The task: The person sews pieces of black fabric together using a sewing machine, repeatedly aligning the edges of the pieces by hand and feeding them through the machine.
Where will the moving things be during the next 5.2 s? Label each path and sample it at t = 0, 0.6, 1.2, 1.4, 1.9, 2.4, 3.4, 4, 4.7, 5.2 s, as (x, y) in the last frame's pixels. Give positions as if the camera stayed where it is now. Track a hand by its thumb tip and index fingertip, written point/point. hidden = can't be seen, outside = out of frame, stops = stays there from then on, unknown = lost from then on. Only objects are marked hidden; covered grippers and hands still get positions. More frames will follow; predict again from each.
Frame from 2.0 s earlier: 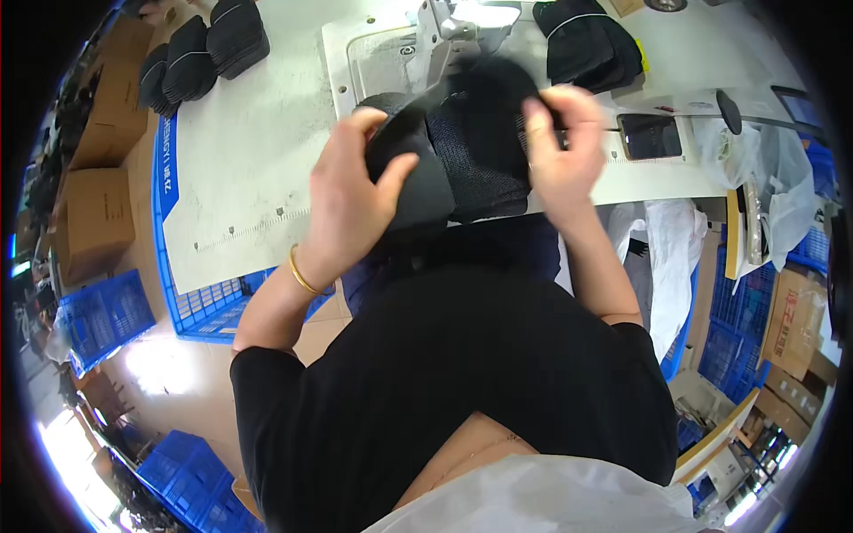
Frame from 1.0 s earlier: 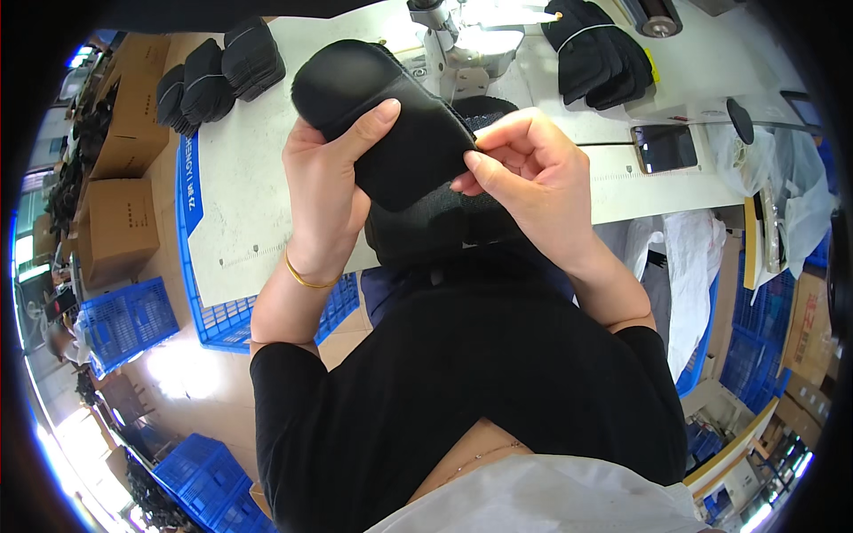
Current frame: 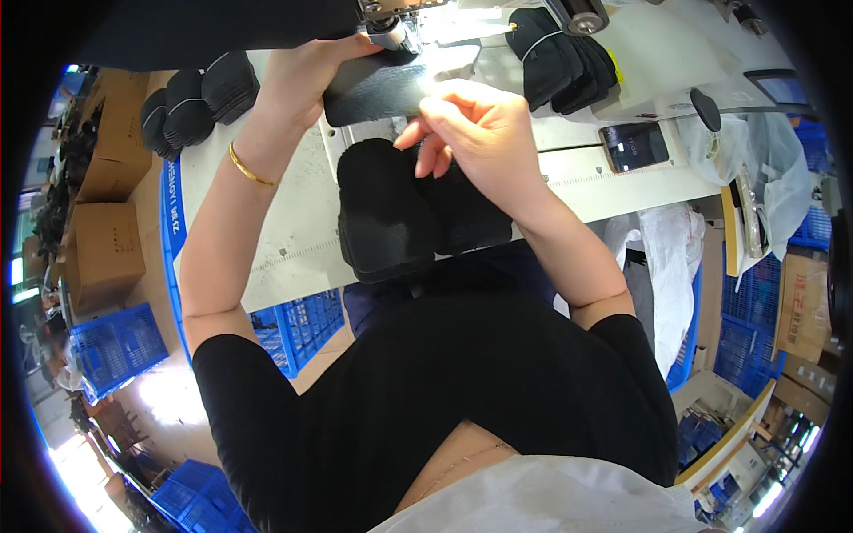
smooth black fabric piece: (377, 77) (365, 64) (341, 50) (338, 46) (361, 52) (345, 87) (379, 96) (324, 57) (360, 54) (369, 98)
left hand: (361, 44)/(364, 32) (372, 120)/(397, 96) (391, 96)/(403, 68) (390, 88)/(399, 61) (390, 82)/(396, 56) (392, 118)/(419, 84) (407, 156)/(418, 121) (388, 95)/(402, 71) (402, 92)/(408, 63) (349, 101)/(373, 77)
right hand: (427, 102)/(417, 123) (431, 101)/(418, 124) (434, 96)/(414, 112) (426, 99)/(410, 117) (429, 105)/(416, 124) (409, 121)/(408, 139) (445, 138)/(429, 158) (432, 92)/(415, 107) (426, 102)/(414, 121) (389, 113)/(380, 133)

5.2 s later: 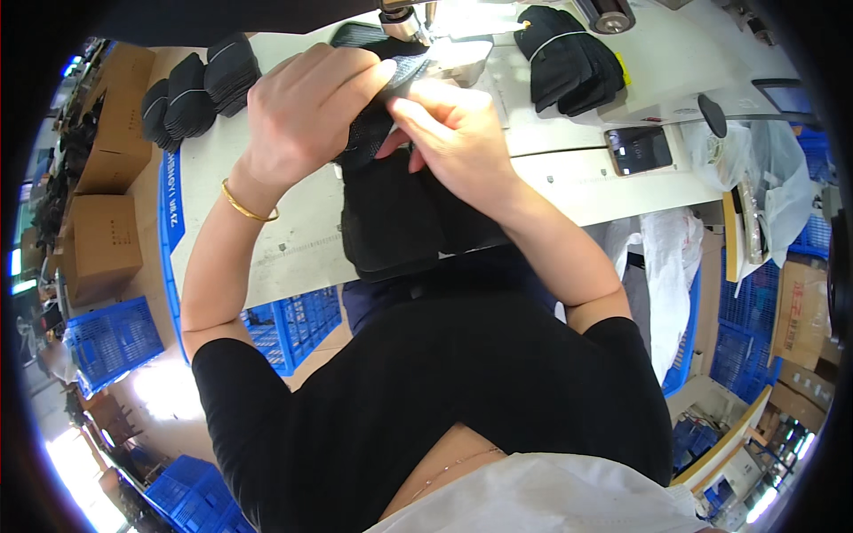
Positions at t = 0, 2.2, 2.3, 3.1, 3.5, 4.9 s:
smooth black fabric piece: (392, 213) (392, 213) (392, 213) (380, 164) (351, 140) (386, 69)
black mesh fabric piece: (467, 213) (458, 173) (461, 171) (411, 79) (423, 122) hidden
left hand: (353, 89)/(379, 65) (341, 24)/(341, 6) (323, 24)/(327, 9) (385, 145)/(382, 117) (346, 118)/(335, 101) (363, 38)/(352, 18)
right hand: (393, 103)/(383, 124) (458, 186)/(493, 127) (456, 184)/(490, 126) (443, 122)/(431, 104) (446, 168)/(441, 152) (446, 87)/(435, 113)

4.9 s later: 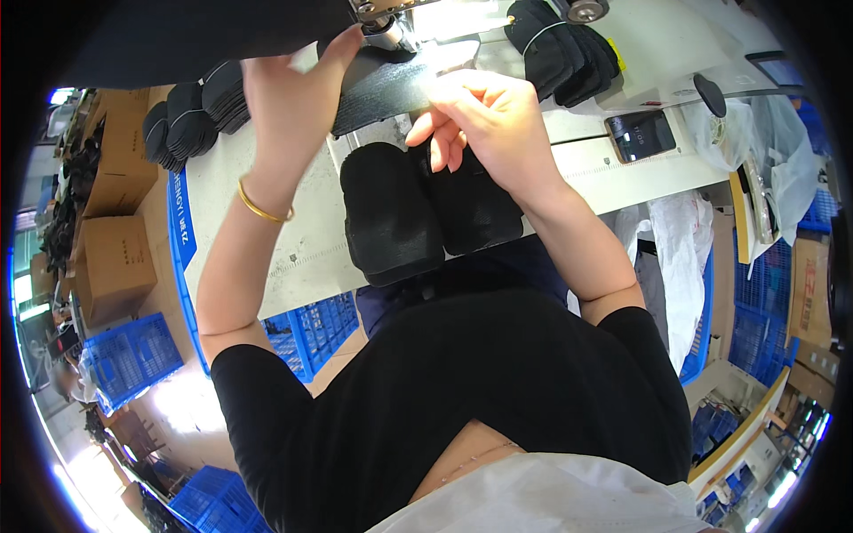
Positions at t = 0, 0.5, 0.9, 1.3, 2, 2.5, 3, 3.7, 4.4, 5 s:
smooth black fabric piece: (377, 80) (359, 63) (342, 49) (333, 50) (372, 79) (385, 95) (377, 98) (317, 61) (378, 59) (380, 98)
left hand: (353, 50)/(340, 30) (374, 115)/(394, 87) (382, 90)/(395, 64) (392, 90)/(402, 61) (374, 78)/(392, 57) (397, 140)/(418, 109) (411, 159)/(422, 129) (386, 86)/(397, 62) (354, 87)/(378, 56) (404, 142)/(417, 115)
right hand: (438, 92)/(430, 119) (431, 86)/(426, 118) (434, 93)/(414, 106) (427, 99)/(410, 113) (428, 101)/(412, 110) (444, 132)/(432, 152) (448, 130)/(438, 159) (442, 90)/(423, 105) (441, 97)/(424, 111) (420, 134)/(410, 150)

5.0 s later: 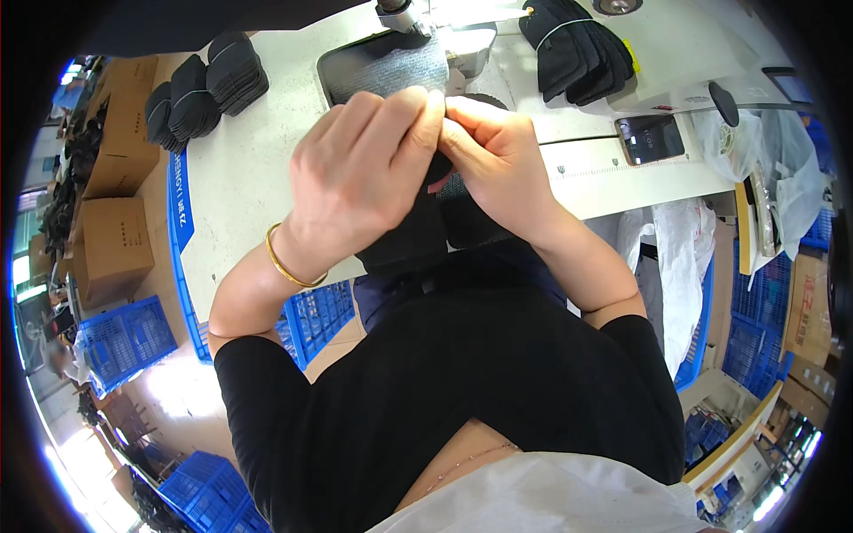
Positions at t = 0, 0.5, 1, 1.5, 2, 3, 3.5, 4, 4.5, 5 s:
smooth black fabric piece: (389, 83) (374, 47) (384, 45) (396, 71) (384, 24) hidden hidden hidden hidden hidden
smooth black fabric piece: (407, 233) (407, 233) (407, 233) (407, 233) (407, 233) (389, 135) (361, 119) (390, 68) (401, 62) (362, 33)
black mesh fabric piece: (475, 207) (475, 207) (475, 207) (475, 207) (473, 164) (429, 137) (425, 109) hidden hidden hidden
left hand: (413, 128)/(428, 101) (416, 101)/(427, 68) (400, 99)/(426, 57) (401, 97)/(398, 51) outside (376, 116)/(375, 99) (354, 94)/(340, 80) (366, 28)/(361, 25) (365, 49)/(356, 29) (383, 83)/(400, 56)
right hand: (429, 121)/(417, 137) (432, 97)/(418, 114) (430, 92)/(405, 100) (432, 93)/(411, 100) (483, 176)/(514, 115) (449, 120)/(439, 108) (452, 151)/(456, 145) (460, 86)/(447, 110) (453, 86)/(446, 120) (437, 74)/(419, 96)

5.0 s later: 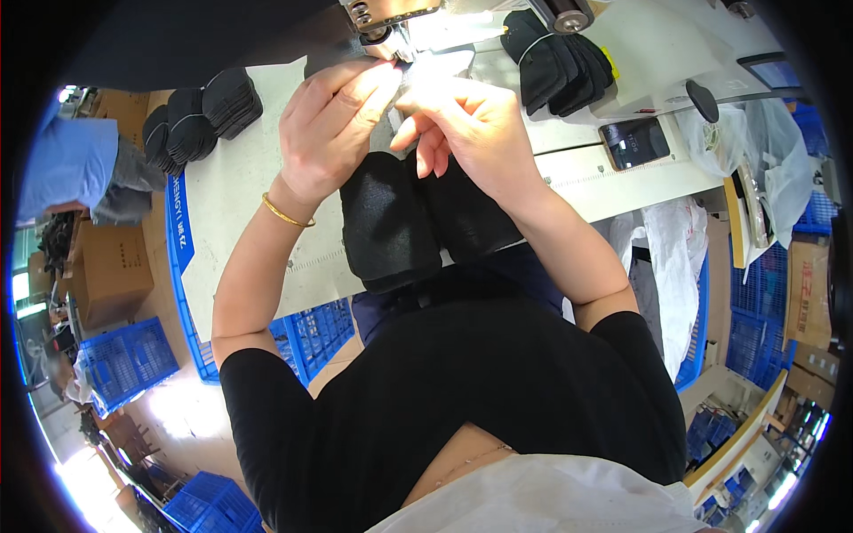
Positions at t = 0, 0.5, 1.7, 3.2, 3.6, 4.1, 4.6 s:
smooth black fabric piece: (349, 60) (338, 57) (377, 97) (319, 68) (376, 65) (352, 79) (377, 119)
left hand: (371, 107)/(386, 81) (375, 96)/(393, 71) (392, 153)/(408, 122) (387, 90)/(394, 72) (354, 87)/(374, 56) (312, 98)/(336, 67) (378, 182)/(400, 142)
right hand: (421, 97)/(404, 118) (420, 111)/(408, 128) (434, 140)/(421, 147) (427, 108)/(411, 116) (433, 114)/(416, 125) (436, 120)/(419, 130) (416, 153)/(397, 156)

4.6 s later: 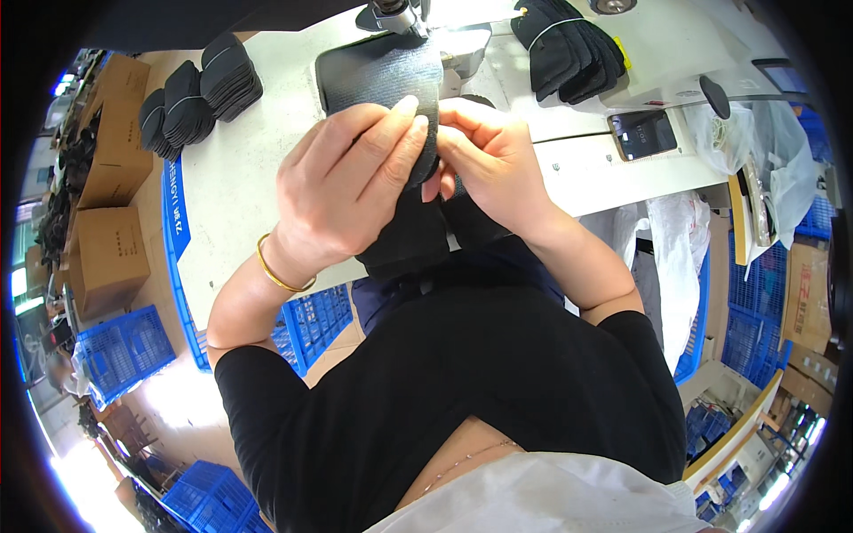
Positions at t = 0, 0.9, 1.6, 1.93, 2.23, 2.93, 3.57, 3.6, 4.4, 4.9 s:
smooth black fabric piece: (386, 96) (383, 56) (329, 122) (341, 151) (340, 146) hidden hidden hidden hidden hidden
smooth black fabric piece: (407, 229) (407, 229) (407, 229) (407, 229) (407, 229) (398, 203) (399, 205) (400, 206) (385, 158) (353, 140)
black mesh fabric piece: (477, 211) (477, 211) (477, 211) (477, 211) (477, 211) (467, 165) (450, 167) (450, 166) (413, 111) (415, 118)
left hand: (386, 162)/(412, 120) (391, 109)/(425, 76) (294, 156)/(300, 130) (310, 189)/(318, 163) (321, 181)/(325, 163) (419, 205)/(372, 140) (408, 185)/(373, 133) (408, 185)/(373, 133) (380, 135)/(372, 114) (348, 121)/(334, 108)
right hand: (428, 132)/(407, 136) (440, 92)/(423, 107) (437, 136)/(420, 128) (427, 161)/(409, 151) (438, 157)/(420, 150) (467, 168)/(493, 115) (474, 150)/(481, 114) (474, 150)/(480, 113) (447, 152)/(435, 139) (455, 162)/(447, 152)

